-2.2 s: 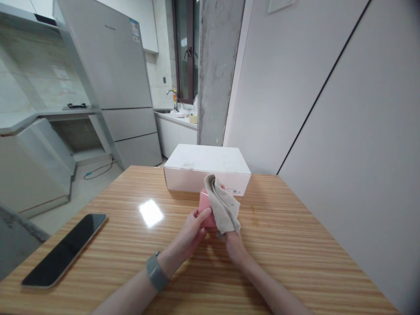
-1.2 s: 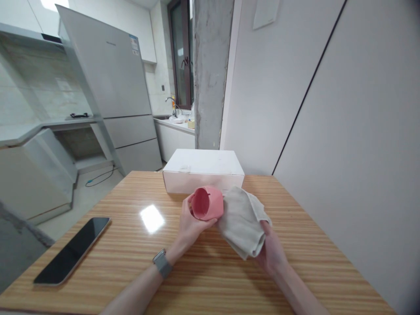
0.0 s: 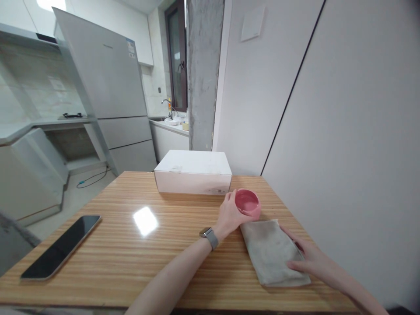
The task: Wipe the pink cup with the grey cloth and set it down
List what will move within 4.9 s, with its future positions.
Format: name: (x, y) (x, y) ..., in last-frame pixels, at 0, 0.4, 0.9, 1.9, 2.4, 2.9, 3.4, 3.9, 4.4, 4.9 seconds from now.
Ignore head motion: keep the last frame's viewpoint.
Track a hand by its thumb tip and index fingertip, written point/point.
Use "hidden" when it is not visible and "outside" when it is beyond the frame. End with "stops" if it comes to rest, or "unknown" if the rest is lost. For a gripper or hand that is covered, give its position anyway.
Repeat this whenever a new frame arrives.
left hand: (257, 221)/(241, 191) (264, 220)/(246, 191) (262, 218)/(246, 191) (193, 252)/(193, 259) (193, 252)/(192, 259) (192, 250)/(192, 260) stops
right hand: (287, 260)/(275, 228) (292, 264)/(279, 234) (282, 238)/(280, 224) (205, 251)/(203, 261) (204, 251)/(202, 262) (204, 252)/(201, 261) (203, 250)/(201, 261) stops

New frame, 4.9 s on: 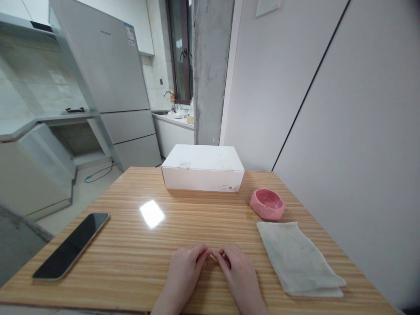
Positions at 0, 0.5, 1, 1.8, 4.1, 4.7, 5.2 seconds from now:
pink cup: (267, 204) (267, 204) (267, 204) (248, 199) (160, 197) stops
grey cloth: (299, 259) (299, 259) (299, 259) (299, 259) (151, 259) (133, 261) (133, 261)
left hand: (206, 250)/(205, 262) (206, 250)/(206, 263) (267, 227)/(264, 208) (256, 212)/(241, 181) (143, 251)/(144, 237) (191, 255)/(192, 262) (201, 259)/(201, 269)
right hand: (216, 252)/(218, 263) (217, 254)/(219, 264) (226, 259)/(220, 259) (226, 257)/(219, 255) (249, 289)/(245, 271) (227, 258)/(227, 266) (219, 260)/(221, 271)

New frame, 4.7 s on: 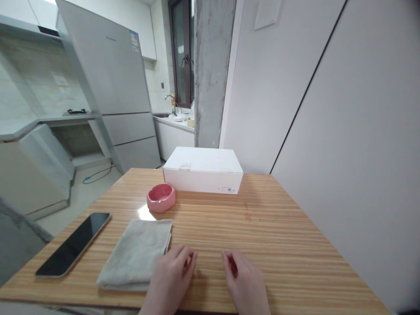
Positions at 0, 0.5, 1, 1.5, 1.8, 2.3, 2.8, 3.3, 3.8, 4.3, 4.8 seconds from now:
pink cup: (161, 198) (161, 198) (161, 198) (161, 198) (161, 198) (161, 198) (168, 197) (203, 199) stops
grey cloth: (136, 254) (136, 254) (136, 254) (136, 254) (136, 254) (136, 254) (136, 254) (136, 254) (136, 254) (136, 254) (135, 274)
left hand: (191, 254)/(192, 260) (200, 258)/(201, 268) (200, 259)/(201, 268) (201, 259)/(202, 268) (200, 259)/(201, 268) (176, 207)/(170, 193) (175, 198)/(161, 183) (209, 205)/(200, 185) (211, 207)/(202, 185) (179, 235)/(178, 204) (144, 312)/(158, 279)
right hand: (226, 256)/(226, 265) (219, 259)/(219, 270) stops

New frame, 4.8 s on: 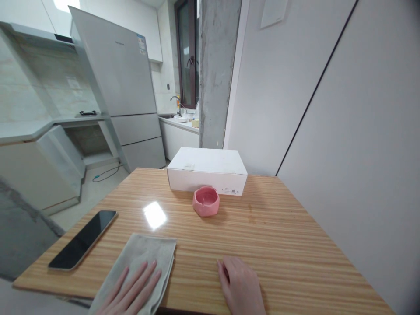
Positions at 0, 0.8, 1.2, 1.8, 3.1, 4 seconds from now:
pink cup: (206, 201) (206, 201) (206, 201) (208, 201) (199, 213) (202, 216)
grey cloth: (139, 271) (267, 270) (281, 277) (258, 203) (216, 210) (217, 213)
left hand: (147, 309)/(161, 277) outside/(290, 295) (249, 260)/(250, 232) (213, 212)/(203, 190) (203, 199)/(203, 201) (205, 198)/(212, 202)
right hand: (221, 260)/(221, 273) (276, 254)/(256, 254) (281, 260)/(268, 253) (261, 197)/(258, 194) (210, 237)/(202, 209) (209, 238)/(202, 215)

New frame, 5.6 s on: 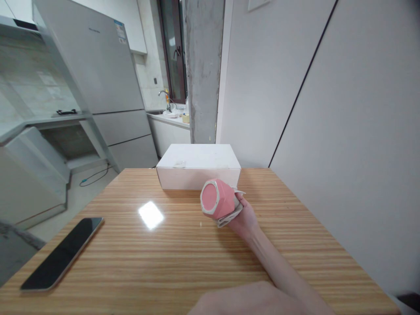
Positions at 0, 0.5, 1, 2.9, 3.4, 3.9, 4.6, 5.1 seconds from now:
pink cup: (217, 199) (217, 199) (218, 200) (206, 209) (208, 206) (203, 205) (201, 199) (213, 203)
grey cloth: (232, 208) (231, 208) (233, 208) (223, 210) (225, 203) (227, 197) (217, 200) (225, 192)
right hand: (233, 192)/(227, 191) (233, 193)/(227, 191) (234, 192)/(226, 192) (221, 203)/(215, 201) unknown

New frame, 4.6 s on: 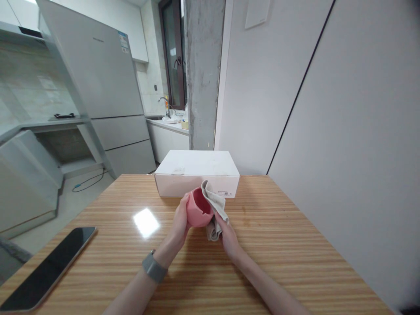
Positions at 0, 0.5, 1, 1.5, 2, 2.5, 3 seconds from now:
pink cup: (199, 208) (212, 213) (216, 218) (207, 205) (209, 207) (212, 206) (212, 209)
grey cloth: (216, 209) (225, 201) (226, 194) (228, 210) (227, 215) (217, 236) (233, 202)
left hand: (190, 194)/(200, 193) (209, 207)/(200, 199) (202, 202)/(216, 207) (203, 204)/(197, 188) (214, 226)/(205, 189) (218, 225)/(203, 187) (220, 223)/(203, 194)
right hand: (215, 213)/(211, 209) (228, 205)/(223, 199) (232, 199)/(224, 200) (229, 203)/(220, 198) (228, 200)/(217, 198) (222, 204)/(209, 205) (232, 203)/(229, 196)

